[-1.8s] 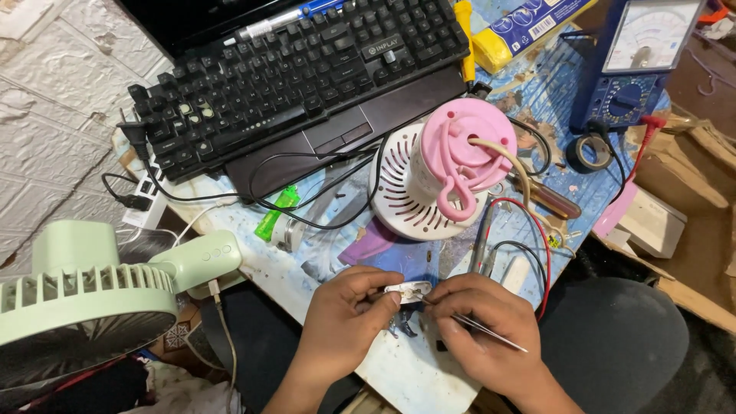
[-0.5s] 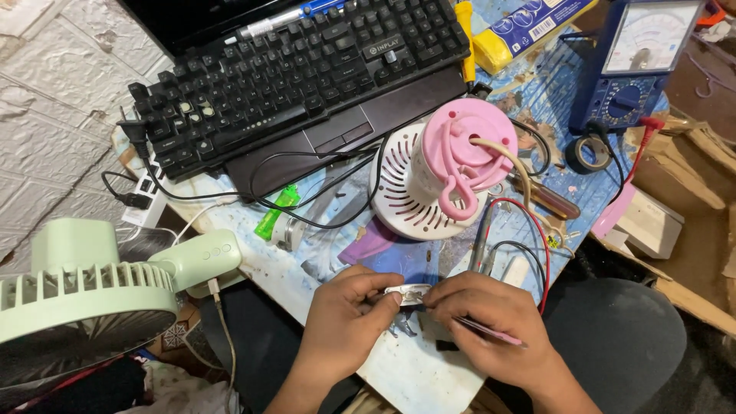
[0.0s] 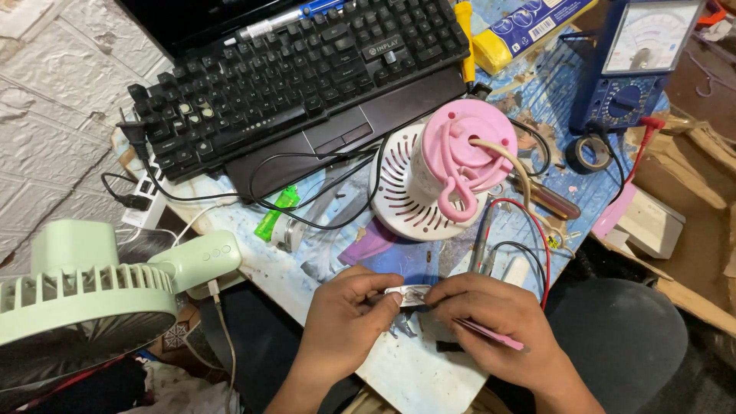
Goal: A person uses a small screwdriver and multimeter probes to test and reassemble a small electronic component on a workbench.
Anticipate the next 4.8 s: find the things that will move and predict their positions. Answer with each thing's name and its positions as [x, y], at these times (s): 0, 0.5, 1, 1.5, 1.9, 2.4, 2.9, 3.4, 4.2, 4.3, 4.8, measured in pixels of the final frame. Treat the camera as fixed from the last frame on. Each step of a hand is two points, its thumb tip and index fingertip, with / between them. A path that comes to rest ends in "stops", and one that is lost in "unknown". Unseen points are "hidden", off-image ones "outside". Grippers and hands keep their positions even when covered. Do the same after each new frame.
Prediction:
small white switch component: [407, 296] [407, 295] [407, 295] [407, 293] [397, 283] [393, 281] [394, 285] [397, 286] [401, 297] [406, 303] [430, 321]
pink-handled tweezers: [473, 327] [464, 326] [492, 322] [512, 302] [489, 291] [455, 270] [425, 290] [425, 286] [432, 261] [430, 262] [440, 259]
left hand: [399, 295]/[406, 282] [399, 296]/[405, 283] [398, 293]/[403, 281] [395, 296]/[403, 281] [385, 290]/[391, 274] [382, 287]/[387, 270] [387, 291]/[393, 270] [385, 289]/[393, 271] [385, 315]/[390, 283] [390, 321]/[396, 285] [412, 342]/[419, 303]
right hand: [450, 317]/[434, 322] [443, 320]/[427, 324] [454, 313]/[450, 319] [486, 286]/[459, 280] [467, 273]/[462, 259] [447, 271]/[438, 266] [409, 290]/[401, 285] [421, 286]/[410, 280] [439, 281]/[431, 258] [439, 280]/[432, 257] [461, 326]/[452, 289]

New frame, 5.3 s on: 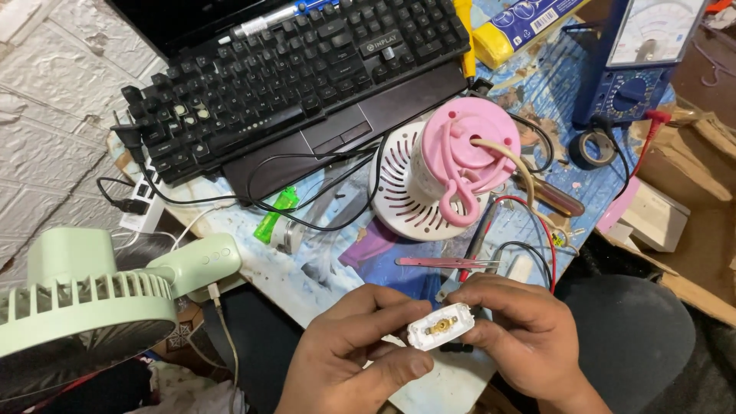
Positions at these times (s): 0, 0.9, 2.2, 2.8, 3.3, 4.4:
small white switch component: [440, 327] [440, 321] [418, 292] [425, 298] [423, 304] [418, 307]
left hand: [426, 352]/[430, 303] [454, 360]/[439, 299] [417, 306]/[409, 277] [429, 310]/[421, 281] [429, 313]/[425, 285] [427, 316]/[418, 286]
right hand: [469, 327]/[458, 292] [463, 314]/[452, 289] [461, 314]/[441, 298] [447, 301]/[432, 292] [441, 303]/[431, 298] [434, 317]/[428, 297]

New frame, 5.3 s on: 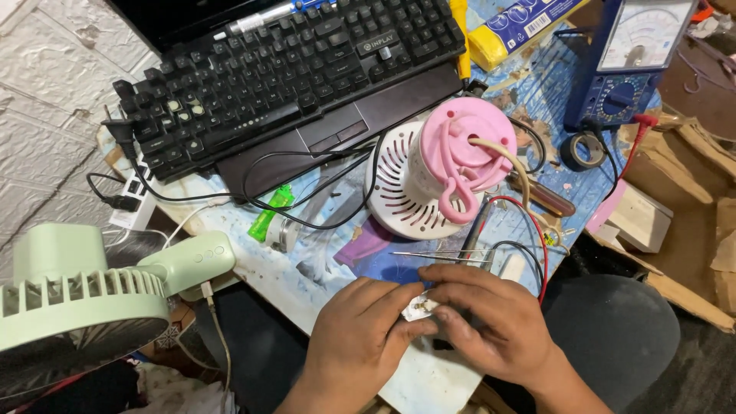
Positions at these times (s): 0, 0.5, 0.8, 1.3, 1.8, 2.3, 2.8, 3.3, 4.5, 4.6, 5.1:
small white switch component: [420, 307] [419, 303] [417, 302] [419, 302] [418, 302] [418, 306] [419, 306] [435, 303] [416, 307] stops
left hand: [431, 322]/[421, 288] [426, 316]/[419, 282] [425, 318]/[417, 280] [428, 321]/[417, 281] [423, 318]/[418, 282] [423, 319]/[420, 283] [424, 320]/[423, 283] [417, 311]/[424, 293] [415, 315]/[415, 294] [415, 314]/[412, 293] [409, 311]/[411, 301]
right hand: [443, 311]/[430, 296] [438, 306]/[429, 295] [441, 309]/[430, 296] [443, 307]/[430, 295] [442, 305]/[429, 291] [437, 306]/[424, 293] [438, 308]/[430, 301] [445, 315]/[459, 275] [436, 311]/[453, 278] [434, 312]/[452, 282] [440, 307]/[460, 277]

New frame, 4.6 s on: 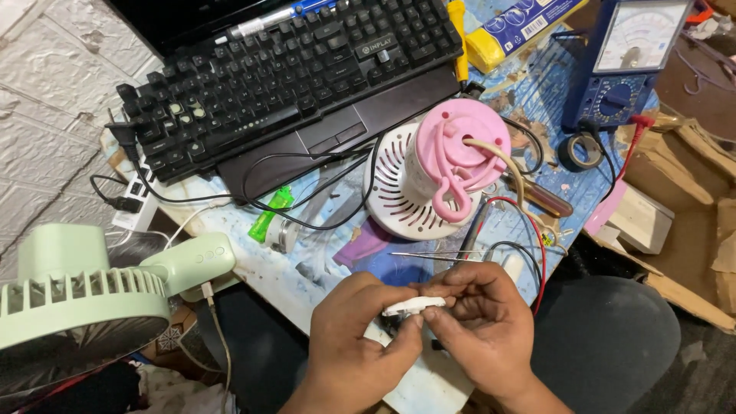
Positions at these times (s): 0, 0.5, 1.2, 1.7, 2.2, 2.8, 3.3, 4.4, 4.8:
small white switch component: [413, 306] [416, 303] [415, 317] [417, 314] [421, 322] [421, 316] [419, 322] [413, 296] [395, 275]
left hand: [413, 314]/[409, 293] [406, 311]/[408, 301] [401, 326]/[405, 314] [410, 325]/[410, 313] [406, 334]/[406, 314] [410, 329]/[410, 307] [411, 328]/[412, 313] [412, 305]/[415, 288] [397, 280]/[396, 238]
right hand: [432, 312]/[450, 283] [437, 307]/[457, 277] [435, 326]/[446, 292] [437, 323]/[449, 289] [445, 334]/[468, 305] [444, 328]/[471, 303] [441, 331]/[467, 307] [453, 319]/[456, 293] [552, 288]/[541, 282]

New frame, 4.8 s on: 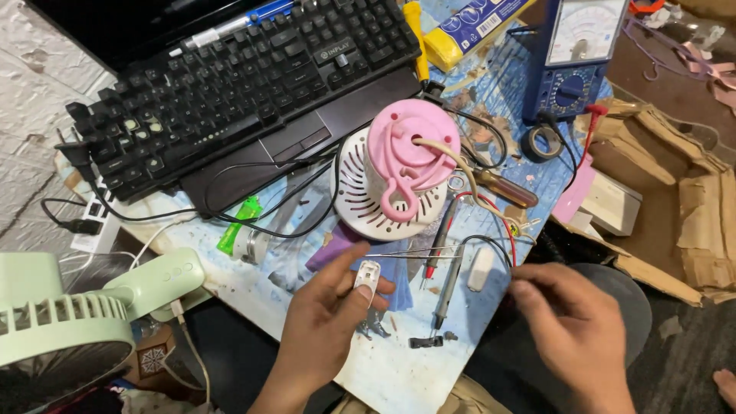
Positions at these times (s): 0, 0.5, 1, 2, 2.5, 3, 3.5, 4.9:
small white switch component: [366, 282] [392, 294] [427, 294] [403, 297] [379, 284] stops
red multimeter probe: [440, 239] [440, 239] [449, 247] [455, 264] [475, 292] [461, 295] [452, 287] [455, 287]
black multimeter probe: [447, 289] [448, 285] [509, 288] [459, 291] [457, 345] [435, 348] [433, 337] [453, 335]
left hand: [366, 288]/[366, 245] [391, 300]/[406, 282] [421, 316]/[422, 303] [407, 305]/[423, 284] [381, 285]/[391, 259] stops
right hand: [520, 283]/[510, 278] [436, 294]/[457, 305] [523, 276]/[513, 278] [459, 277]/[442, 268] [431, 327]/[428, 307] [423, 335]/[417, 313] [411, 325]/[409, 314] [414, 323]/[414, 321]

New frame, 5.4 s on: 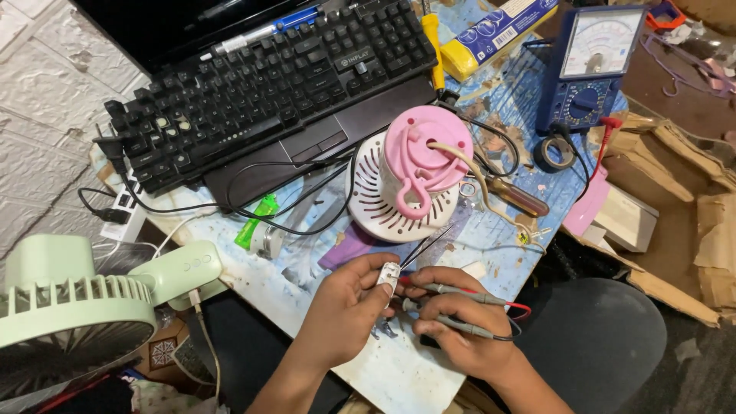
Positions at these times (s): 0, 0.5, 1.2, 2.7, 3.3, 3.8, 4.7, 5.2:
small white switch component: [386, 283] [389, 284] [390, 282] [372, 277] [359, 270] [372, 277] [400, 294] [405, 300]
pink-handled tweezers: [424, 246] [424, 246] [424, 246] [424, 246] [414, 252] [495, 317] [499, 322] [506, 319]
red multimeter probe: [462, 292] [473, 307] [473, 306] [534, 275] [436, 244] [508, 254] [495, 266] [516, 259]
black multimeter probe: [455, 323] [457, 334] [457, 334] [529, 314] [436, 268] [506, 305] [519, 312] [545, 306]
left hand: [392, 283]/[402, 260] [390, 283]/[402, 264] [392, 282]/[401, 260] [364, 276]/[381, 252] [363, 283]/[368, 251] [373, 288]/[384, 274] [396, 309]/[412, 290] [400, 318]/[415, 295]
right hand: [419, 324]/[419, 320] [426, 325]/[417, 325] [424, 326]/[416, 321] [487, 293]/[469, 278] [441, 284]/[426, 258] [453, 291]/[447, 275] [487, 311]/[460, 315] [517, 305]/[489, 305]

